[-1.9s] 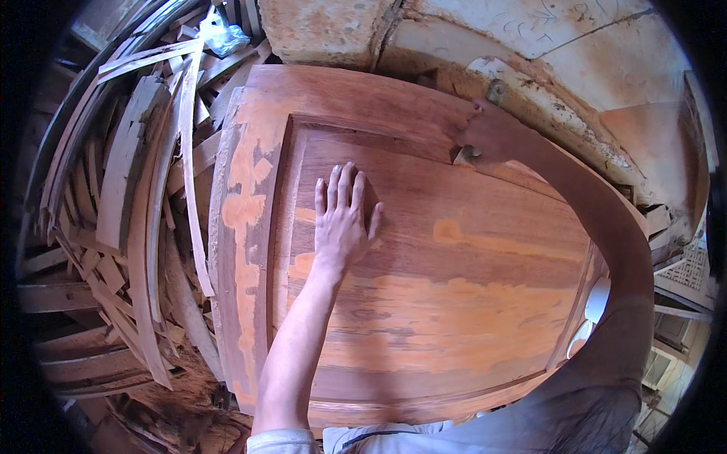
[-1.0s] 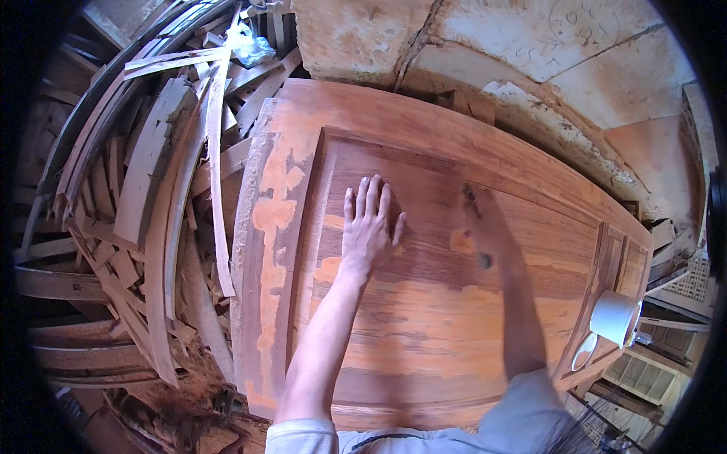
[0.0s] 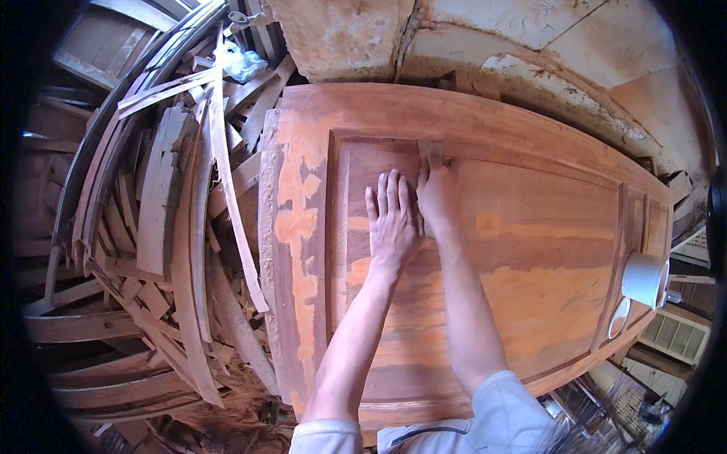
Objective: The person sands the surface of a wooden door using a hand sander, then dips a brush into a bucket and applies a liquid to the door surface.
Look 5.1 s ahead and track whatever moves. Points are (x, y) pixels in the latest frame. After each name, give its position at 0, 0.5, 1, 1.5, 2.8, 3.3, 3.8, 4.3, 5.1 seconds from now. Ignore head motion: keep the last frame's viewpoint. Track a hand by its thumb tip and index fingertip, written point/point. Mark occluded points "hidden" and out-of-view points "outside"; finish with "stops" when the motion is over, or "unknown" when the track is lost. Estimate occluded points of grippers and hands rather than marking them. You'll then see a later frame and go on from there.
putty knife with a grey-green handle: (431, 176) (475, 177) (440, 189) (447, 190) (434, 175) (466, 192) (446, 188) (435, 193) (409, 188)
right hand: (423, 170)/(426, 161) (477, 150)/(464, 155) (442, 166)/(447, 161) (451, 170)/(452, 166) (430, 171)/(437, 152) (464, 168)/(455, 163) (445, 162)/(436, 174) (434, 171)/(425, 180) (401, 172)/(412, 150)

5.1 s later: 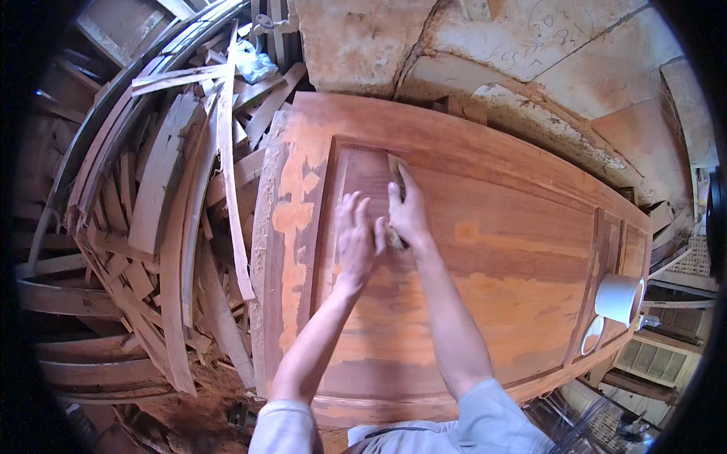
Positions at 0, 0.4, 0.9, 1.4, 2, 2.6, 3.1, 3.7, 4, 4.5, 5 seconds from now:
putty knife with a grey-green handle: (396, 195) (388, 181) (393, 186) (406, 199) (404, 194) (401, 196) (401, 194) (400, 194) (399, 182) (396, 184) (406, 205)
left hand: (383, 221)/(369, 197) (301, 267)/(273, 247) (310, 265)/(280, 244) stops
right hand: (391, 180)/(402, 162) (381, 174)/(392, 158) (387, 170)/(387, 172) (402, 176)/(397, 183) (400, 172)/(394, 177) (400, 174)/(394, 183) (405, 166)/(398, 174) (403, 169)/(393, 179) (395, 175)/(400, 159) (391, 172)/(389, 170) (405, 182)/(398, 190)

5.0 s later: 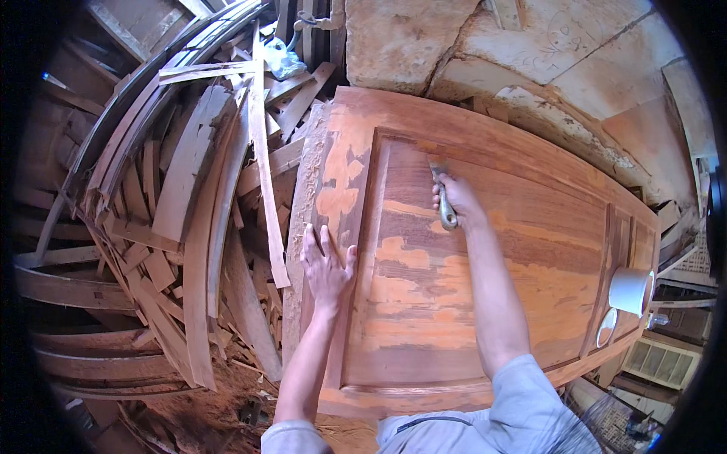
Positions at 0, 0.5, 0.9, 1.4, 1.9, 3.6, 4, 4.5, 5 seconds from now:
putty knife with a grey-green handle: (442, 195) (441, 187) (432, 183) (426, 179) (443, 175) (398, 164) (407, 170) (401, 165) (399, 165)
right hand: (441, 174)/(435, 181) (448, 160)/(440, 169) (430, 163)/(424, 173) (428, 158)/(420, 166) (458, 153)/(444, 161) (393, 158)/(403, 147) (399, 159)/(403, 159) (396, 159)/(405, 142) (397, 152)/(407, 140)

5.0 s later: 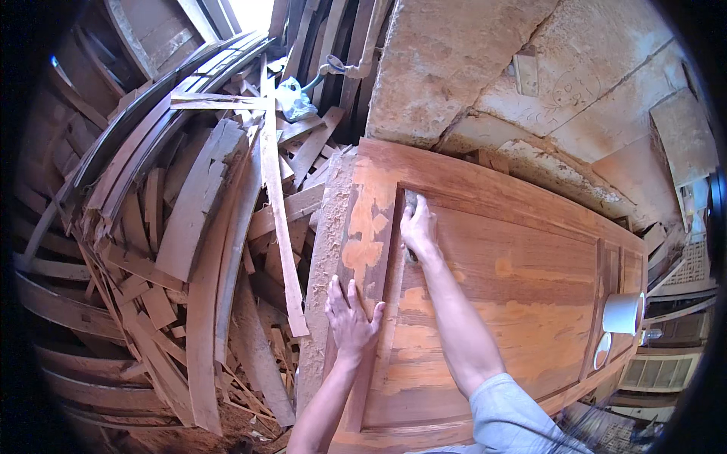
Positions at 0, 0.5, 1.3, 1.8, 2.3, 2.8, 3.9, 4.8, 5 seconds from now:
putty knife with a grey-green handle: (410, 218) (408, 218) (434, 229) (422, 230) (419, 218) (412, 219) stops
right hand: (409, 206)/(417, 194) (404, 211)/(410, 203) (435, 209)/(431, 204) (416, 218)/(416, 215) (413, 209)/(414, 210) (410, 208)/(410, 209) (409, 209)/(414, 196) (403, 219)/(409, 202) (405, 216)/(408, 211)

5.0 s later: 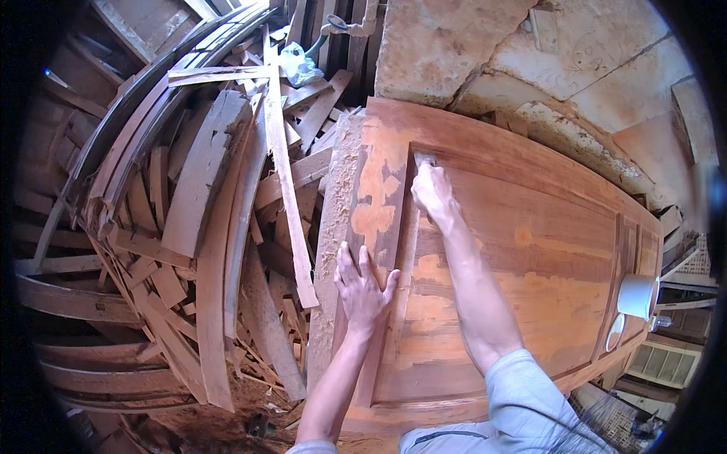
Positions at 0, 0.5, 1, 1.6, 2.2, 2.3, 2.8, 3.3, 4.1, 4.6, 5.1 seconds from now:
putty knife with a grey-green handle: (426, 177) (471, 178) (439, 188) (423, 178) (450, 178) (444, 176) (427, 177) (447, 176) (437, 180) (432, 186) (428, 178)
right hand: (421, 178)/(425, 173) (468, 157)/(459, 160) (433, 179)/(429, 173) (419, 171)/(421, 168) (448, 178)/(452, 160) (443, 181)/(444, 157) (421, 181)/(429, 157) (442, 172)/(437, 175) (435, 172)/(432, 169) (431, 172)/(432, 166) (425, 170)/(423, 167)

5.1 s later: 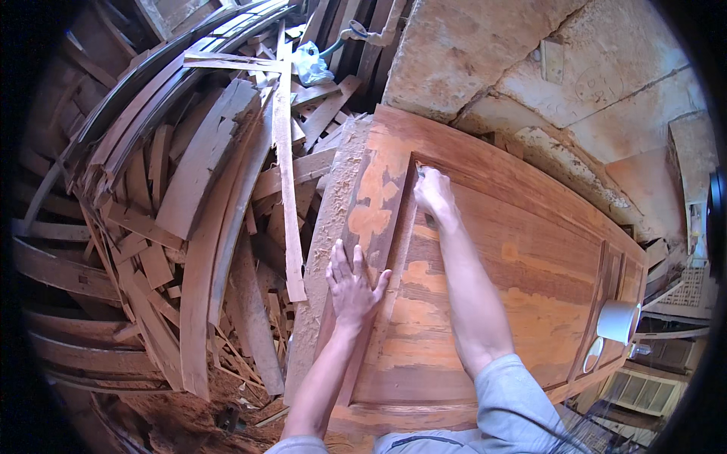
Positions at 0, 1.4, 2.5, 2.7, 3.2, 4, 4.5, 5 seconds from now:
putty knife with a grey-green handle: (425, 187) (477, 344) (522, 392) (539, 393) (543, 429) (556, 419) (588, 383) (571, 380)
left hand: (386, 272)/(355, 248) (341, 391)/(311, 383) (423, 450)/(418, 445) (424, 453)/(418, 450) outside (445, 449)/(441, 445) (493, 441)/(487, 437) (520, 410)/(512, 406)
right hand: (423, 179)/(421, 176) (478, 332)/(476, 322) (524, 388)/(522, 379) (543, 386)/(540, 382) (543, 424)/(543, 419) (557, 417)/(555, 418) (584, 385)/(592, 380) (564, 386)/(576, 376)

